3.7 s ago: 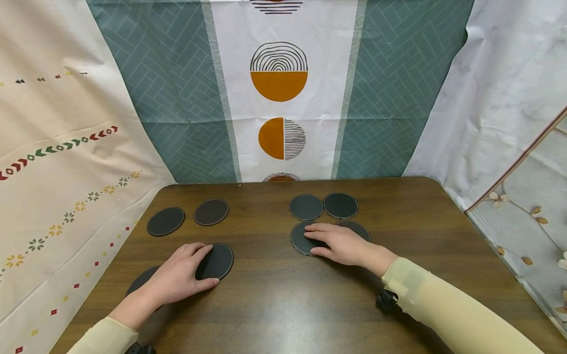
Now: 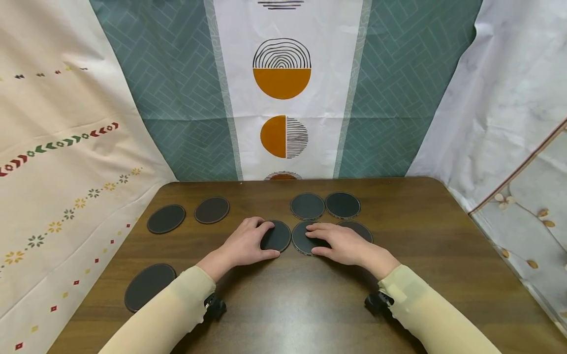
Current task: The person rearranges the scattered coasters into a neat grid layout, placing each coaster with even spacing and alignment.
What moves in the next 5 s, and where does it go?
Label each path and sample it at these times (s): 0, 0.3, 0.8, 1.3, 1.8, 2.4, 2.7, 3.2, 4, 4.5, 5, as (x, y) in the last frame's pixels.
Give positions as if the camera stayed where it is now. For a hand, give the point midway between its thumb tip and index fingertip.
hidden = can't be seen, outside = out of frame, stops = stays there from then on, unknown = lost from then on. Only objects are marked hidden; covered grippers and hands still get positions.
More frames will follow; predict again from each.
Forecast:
left hand: (274, 240) (275, 239) (274, 235) (256, 225) (230, 217) (214, 213) (209, 211) stops

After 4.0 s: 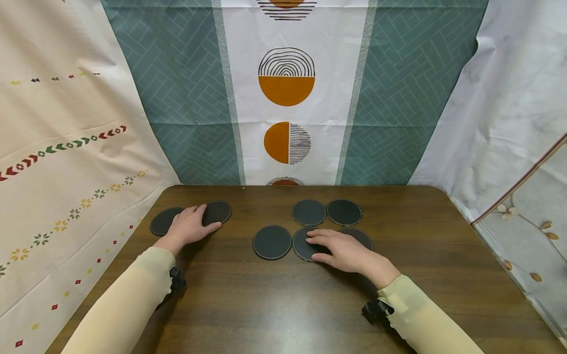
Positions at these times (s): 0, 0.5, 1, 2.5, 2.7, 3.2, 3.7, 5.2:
round dark brown coaster: (214, 214) (214, 214) (214, 214) (218, 213) (221, 213) (229, 211) (241, 209) (271, 211)
left hand: (209, 215) (210, 215) (212, 214) (216, 213) (219, 212) (227, 211) (239, 209) (272, 210)

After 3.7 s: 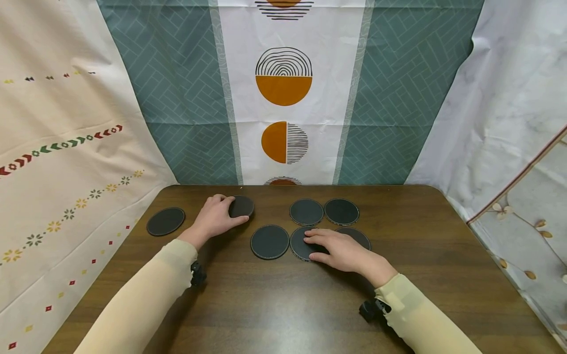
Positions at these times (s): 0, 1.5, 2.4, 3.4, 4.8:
round dark brown coaster: (238, 208) (269, 211) stops
left hand: (236, 209) (269, 210) (274, 211) (276, 209) (239, 216)

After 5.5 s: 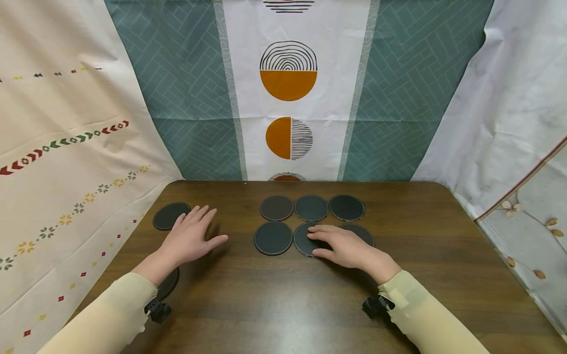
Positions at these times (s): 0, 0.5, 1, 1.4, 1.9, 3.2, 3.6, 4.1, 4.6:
round black coaster: (156, 283) (156, 283) (156, 283) (156, 283) (156, 283) (156, 283) (156, 283) (155, 282) (164, 274)
left hand: (218, 224) (199, 235) (185, 248) (171, 261) (165, 273) (159, 279) (157, 281) (158, 280) (167, 272)

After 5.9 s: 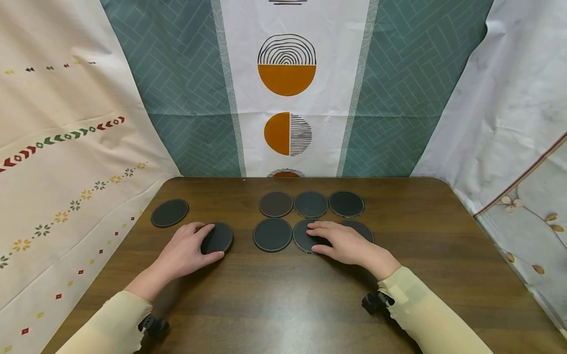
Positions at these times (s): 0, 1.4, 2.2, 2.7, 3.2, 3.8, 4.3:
round black coaster: (214, 240) (232, 231) stops
left hand: (214, 240) (233, 231) (237, 232) (236, 233) (236, 232) (237, 232) (233, 223)
right hand: (308, 241) (285, 239) unknown

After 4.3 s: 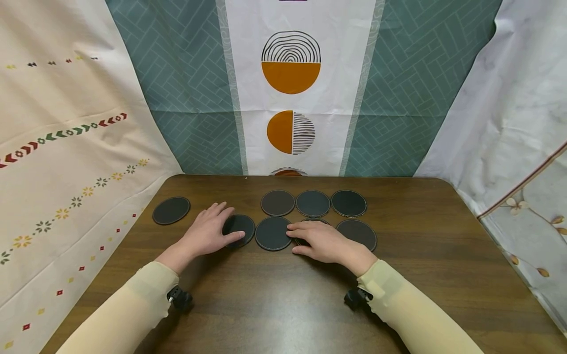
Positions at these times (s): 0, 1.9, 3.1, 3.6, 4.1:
left hand: (235, 222) (175, 206) (169, 209) stops

